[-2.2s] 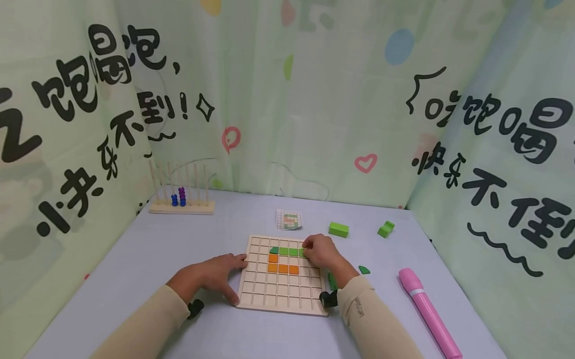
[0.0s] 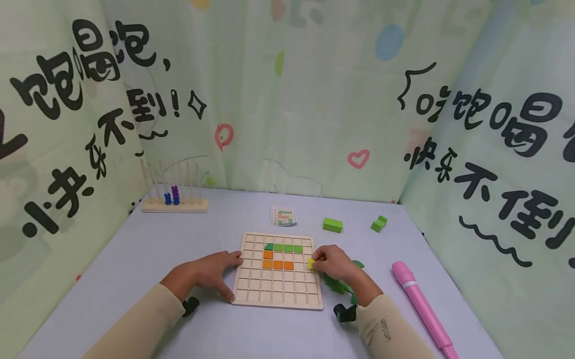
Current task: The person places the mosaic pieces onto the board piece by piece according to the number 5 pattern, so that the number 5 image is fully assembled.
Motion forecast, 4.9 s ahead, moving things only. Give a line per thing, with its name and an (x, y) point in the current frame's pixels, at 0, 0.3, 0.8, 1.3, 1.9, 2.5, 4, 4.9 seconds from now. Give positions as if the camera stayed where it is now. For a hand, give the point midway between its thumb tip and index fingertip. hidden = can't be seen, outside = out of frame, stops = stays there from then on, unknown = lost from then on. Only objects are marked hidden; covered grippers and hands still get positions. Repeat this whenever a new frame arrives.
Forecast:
yellow quarter-circle tile: (311, 263) (302, 263) stops
green square tile: (335, 285) (335, 285) (335, 285) (335, 285) (335, 285) (336, 283) (301, 274) (298, 275)
right hand: (320, 261) (310, 261) (306, 263) (306, 263) (329, 264) (341, 281) (310, 268) (306, 270)

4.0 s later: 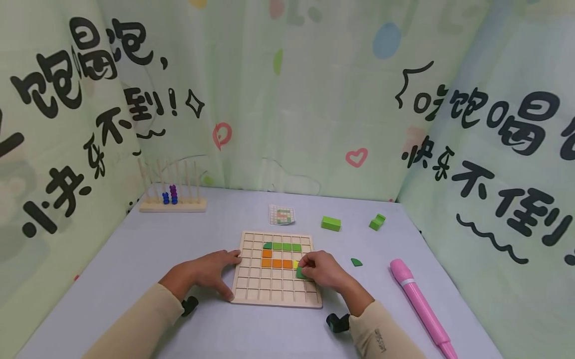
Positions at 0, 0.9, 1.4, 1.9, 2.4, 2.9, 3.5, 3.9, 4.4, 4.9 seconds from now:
green square tile: (327, 271) (327, 271) (327, 271) (326, 270) (327, 269) (325, 267) (300, 277) (299, 284) stops
right hand: (309, 268) (305, 270) (327, 259) (334, 267) (335, 267) (333, 264) (310, 274) (308, 279) (306, 281) (336, 262)

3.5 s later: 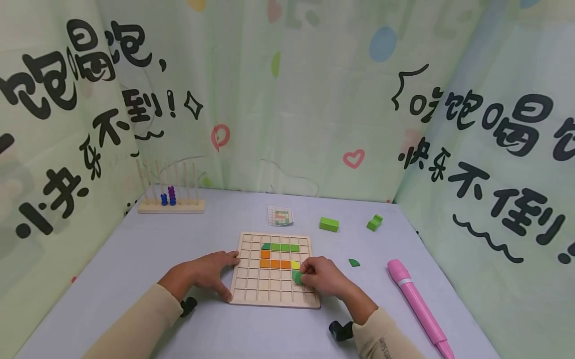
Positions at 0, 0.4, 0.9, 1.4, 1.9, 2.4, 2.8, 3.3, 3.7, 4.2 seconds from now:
dark green quarter-circle tile: (354, 263) (354, 263) (354, 263) (354, 262) (354, 261) (355, 262) (345, 270) (312, 283) (300, 294) (297, 297)
right hand: (308, 275) (306, 280) (304, 282) (334, 263) (359, 260) (362, 262) (351, 267) (321, 280) (308, 290) (304, 292)

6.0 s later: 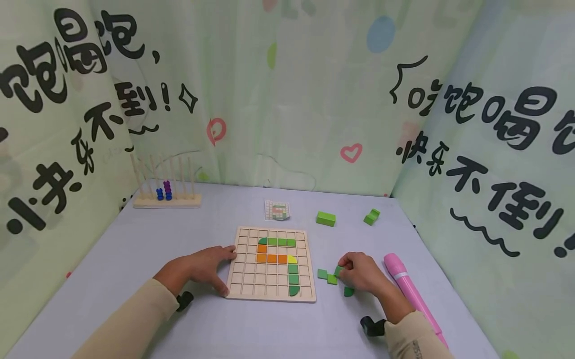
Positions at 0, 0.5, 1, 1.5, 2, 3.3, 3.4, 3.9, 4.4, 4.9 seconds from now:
green square tile: (339, 271) (303, 275) (283, 287) stops
green square tile: (323, 274) (323, 274) (323, 274) (323, 274) (323, 274) (323, 274) (322, 273) (316, 270) (287, 280) (271, 289)
right hand: (346, 268) (313, 271) (292, 284) (292, 286) (292, 285) (332, 271) (331, 272) (323, 268) (297, 276) (281, 285)

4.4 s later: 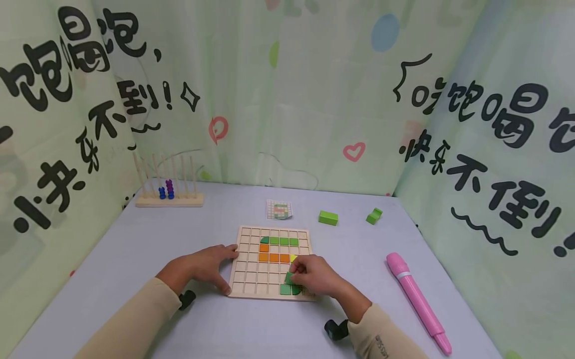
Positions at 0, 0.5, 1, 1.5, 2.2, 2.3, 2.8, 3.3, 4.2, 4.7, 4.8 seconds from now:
green square tile: (289, 278) (273, 288) stops
dark green quarter-circle tile: (351, 291) (351, 291) (351, 291) (351, 291) (350, 289) (350, 289) (328, 280) (283, 277) (262, 287) stops
right hand: (299, 274) (283, 283) (282, 284) (310, 277) (356, 288) (356, 288) (337, 278) (292, 276) (272, 283) (272, 281) (274, 278)

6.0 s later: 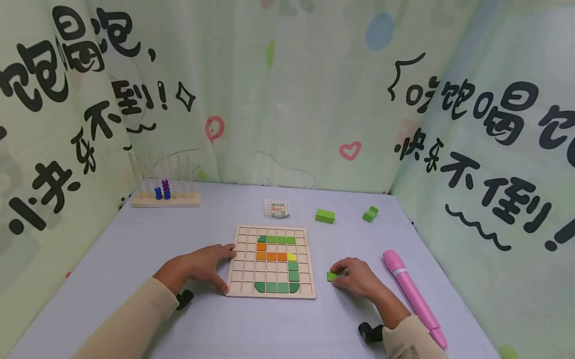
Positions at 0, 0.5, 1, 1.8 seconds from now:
light green square tile: (332, 276) (330, 274) (303, 268) (259, 274)
right hand: (339, 275) (337, 274) (310, 267) (269, 271)

